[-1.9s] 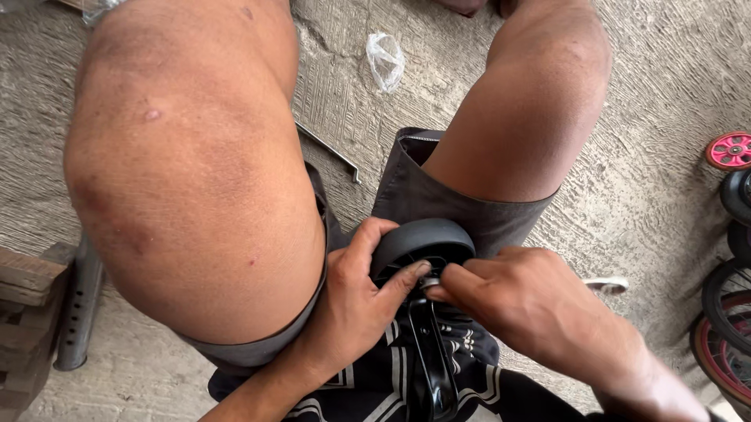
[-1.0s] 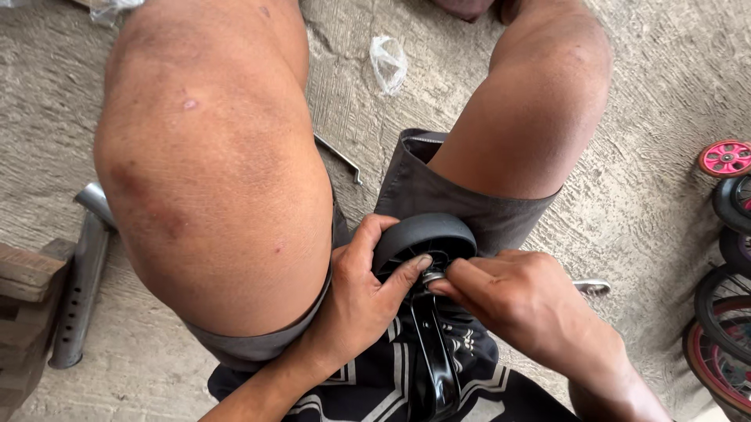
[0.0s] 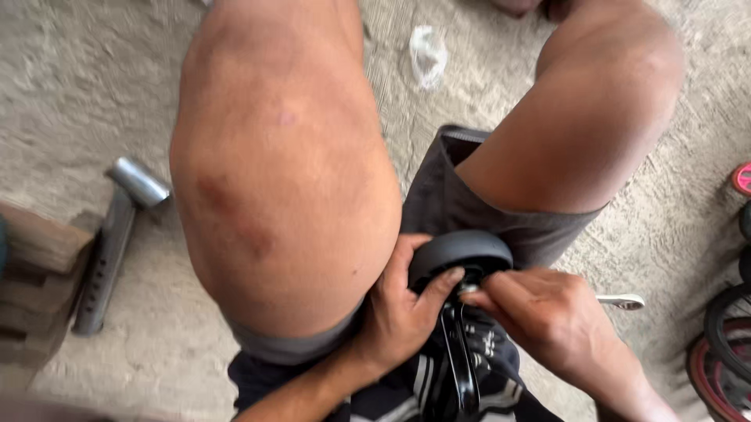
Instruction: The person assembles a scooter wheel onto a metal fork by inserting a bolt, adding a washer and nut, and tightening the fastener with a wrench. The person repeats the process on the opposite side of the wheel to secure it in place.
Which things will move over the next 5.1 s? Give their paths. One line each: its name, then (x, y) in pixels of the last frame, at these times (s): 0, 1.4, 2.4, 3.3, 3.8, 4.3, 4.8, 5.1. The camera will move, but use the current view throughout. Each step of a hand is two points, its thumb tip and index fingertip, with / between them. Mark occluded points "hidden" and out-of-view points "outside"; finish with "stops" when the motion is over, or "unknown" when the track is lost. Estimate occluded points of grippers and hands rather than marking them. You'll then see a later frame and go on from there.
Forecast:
black training wheel with metal bracket: (461, 272) (397, 249) (387, 195) outside outside outside stops
silver combination wrench: (552, 297) (451, 303) (463, 228) outside outside outside hidden hidden
left hand: (458, 270)/(433, 243) (381, 227)/(419, 215) (330, 207)/(343, 227) outside outside outside outside outside
right hand: (470, 300)/(506, 306) (431, 311)/(426, 279) (422, 221)/(409, 230) outside outside outside unknown

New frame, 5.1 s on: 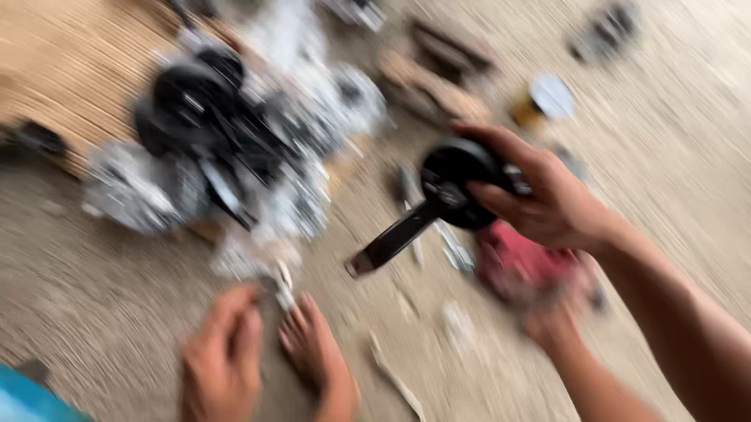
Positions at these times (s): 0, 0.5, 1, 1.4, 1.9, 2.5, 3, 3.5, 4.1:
black training wheel with metal bracket: (458, 188) outside outside outside outside outside outside outside outside
silver combination wrench: (516, 182) outside outside outside outside outside outside outside outside
silver offset ring wrench: (272, 287) outside outside outside outside outside outside hidden hidden
left hand: (253, 316)/(256, 293) outside outside outside outside outside outside outside outside
right hand: (478, 194)/(464, 131) outside outside outside outside outside/(599, 411) outside/(593, 411) outside outside

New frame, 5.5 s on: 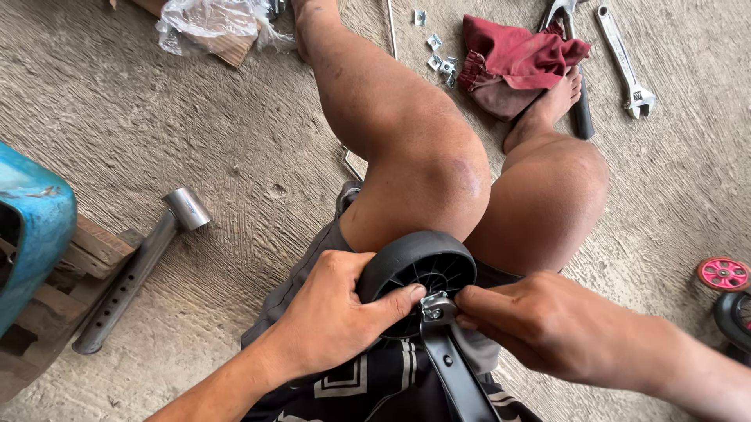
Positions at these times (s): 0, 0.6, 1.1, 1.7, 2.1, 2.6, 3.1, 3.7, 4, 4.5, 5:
black training wheel with metal bracket: (419, 287) (427, 302) (469, 393) (478, 381) (479, 327) (494, 335) (488, 338) (491, 324) (494, 329) (503, 335) (499, 336)
silver combination wrench: (452, 307) (451, 335) (571, 394) (521, 371) (482, 354) (486, 361) (481, 366) (511, 382) (488, 365) outside (488, 376)
silver offset ring wrench: hidden hidden (354, 355) (319, 321) (298, 310) (314, 312) (310, 316) (298, 315) (300, 316) (311, 318) (308, 321)
left hand: (419, 292)/(407, 304) (429, 318)/(425, 288) (453, 388)/(454, 369) (430, 409)/(459, 343) (460, 343)/(457, 312) (478, 357)/(457, 325) (470, 361)/(447, 331) (474, 348)/(451, 322) (475, 354)/(446, 332) (483, 360)/(463, 336) (477, 364)/(455, 336)
right hand: (476, 332)/(480, 323) (487, 354)/(478, 331) (532, 408)/(515, 386) outside/(513, 417) (489, 366)/(494, 352) (489, 372)/(510, 376) (505, 379)/(508, 370) (533, 395)/(544, 399) (486, 379)/(511, 390) (542, 398)/(540, 383) (485, 381)/(506, 395)

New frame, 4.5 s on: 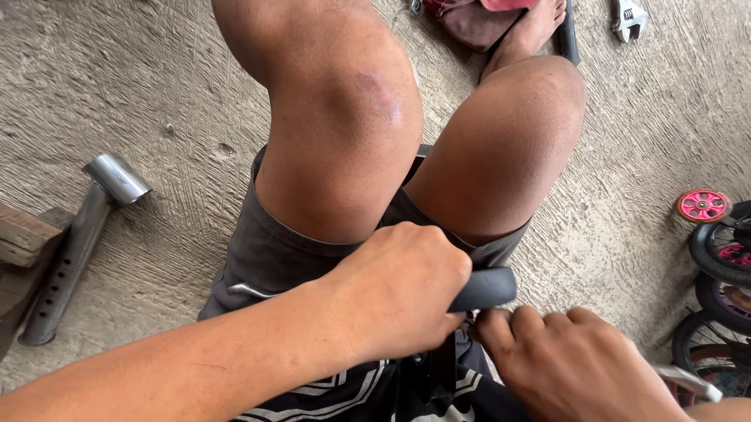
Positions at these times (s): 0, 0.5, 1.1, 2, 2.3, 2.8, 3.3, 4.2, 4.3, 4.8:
black training wheel with metal bracket: (479, 291) (475, 292) (482, 292) (489, 297) (475, 291) (490, 307) (471, 295) (469, 294) stops
silver combination wrench: (657, 373) (466, 330) (644, 372) (650, 377) (464, 341) (647, 391) (459, 333) (458, 334) (457, 331) (481, 335)
silver offset ring wrench: (252, 292) (247, 296) (251, 295) (256, 303) (241, 303) (263, 307) (235, 313) (232, 319) stops
left hand: (456, 320)/(433, 295) (449, 325)/(425, 295) (455, 319)/(430, 299) (464, 326)/(438, 302) (451, 325)/(422, 296) (465, 334)/(440, 307) (450, 328)/(424, 295) (451, 332)/(424, 297) (449, 328)/(424, 298) (451, 325)/(421, 297)
right hand: (524, 347)/(522, 332) (464, 336)/(486, 349) (516, 348)/(515, 334) (521, 365)/(505, 340) (465, 348)/(490, 354) (514, 379)/(508, 358) (452, 339)/(474, 349) (449, 339)/(464, 346) (448, 334)/(469, 344) (487, 350)/(510, 346)

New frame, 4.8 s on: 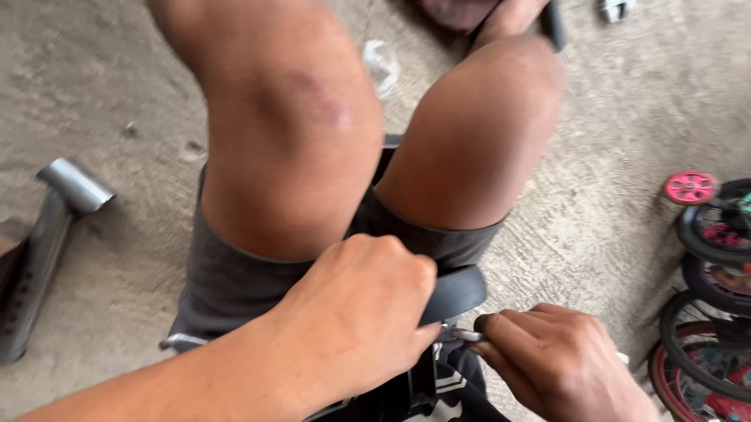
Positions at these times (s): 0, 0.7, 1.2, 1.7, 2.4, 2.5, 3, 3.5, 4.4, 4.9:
black training wheel with metal bracket: (453, 294) (457, 304) (448, 293) (446, 292) (442, 287) (445, 286) (444, 280) (440, 281) (440, 282) (422, 292)
silver combination wrench: (472, 336) (659, 396) (440, 336) (687, 389) (535, 322) (534, 325) (528, 351) (529, 331) (515, 322) (606, 228)
silver offset ring wrench: (188, 341) (189, 335) (183, 329) (163, 334) (313, 277) (319, 279) (319, 272) (321, 272) (326, 271) (328, 264)
left hand: (438, 332)/(405, 303) (435, 337)/(407, 310) (429, 335)/(395, 305) (432, 321)/(398, 301) (446, 294)/(409, 256) (445, 291)/(409, 260) (446, 284)/(409, 257) (443, 279)/(406, 258) (439, 275)/(412, 254) (441, 277)/(414, 252)
right hand: (478, 353)/(502, 348) (495, 377)/(497, 350) (438, 347)/(465, 350) (486, 371)/(495, 340) (438, 327)/(457, 314) (440, 324)/(459, 311) (487, 341)/(482, 290) (485, 316)/(499, 286) (463, 307)/(483, 307) (485, 318)/(487, 289)

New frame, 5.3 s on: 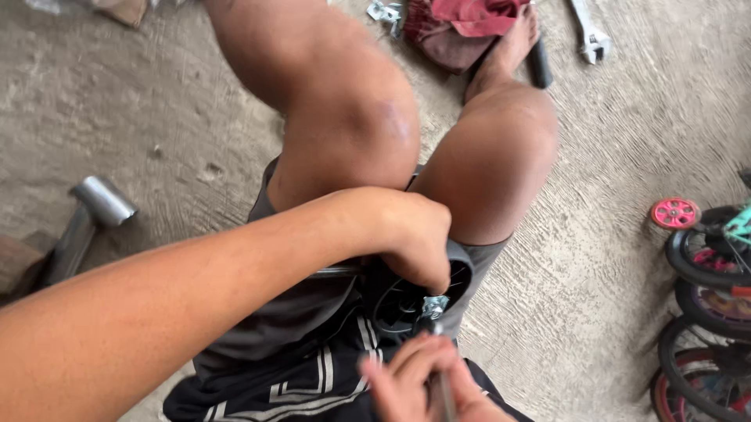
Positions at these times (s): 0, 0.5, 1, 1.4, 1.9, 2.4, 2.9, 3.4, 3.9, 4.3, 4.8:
black training wheel with metal bracket: (425, 295) (433, 296) (428, 294) (393, 307) (428, 298) stops
silver combination wrench: (444, 381) (476, 340) (519, 320) (517, 342) (509, 334) (496, 318) (499, 321) (502, 321) (503, 331) (509, 324) (504, 329)
silver offset ring wrench: (334, 272) (318, 288) (323, 285) (321, 277) (330, 281) stops
right hand: (438, 329)/(450, 345) (481, 353)/(485, 339) (454, 335)/(462, 316) (432, 321)/(461, 297) (444, 332)/(457, 303) (431, 320)/(439, 303) (443, 329)/(439, 309) (442, 323)/(444, 300) (436, 330)/(443, 303) stops

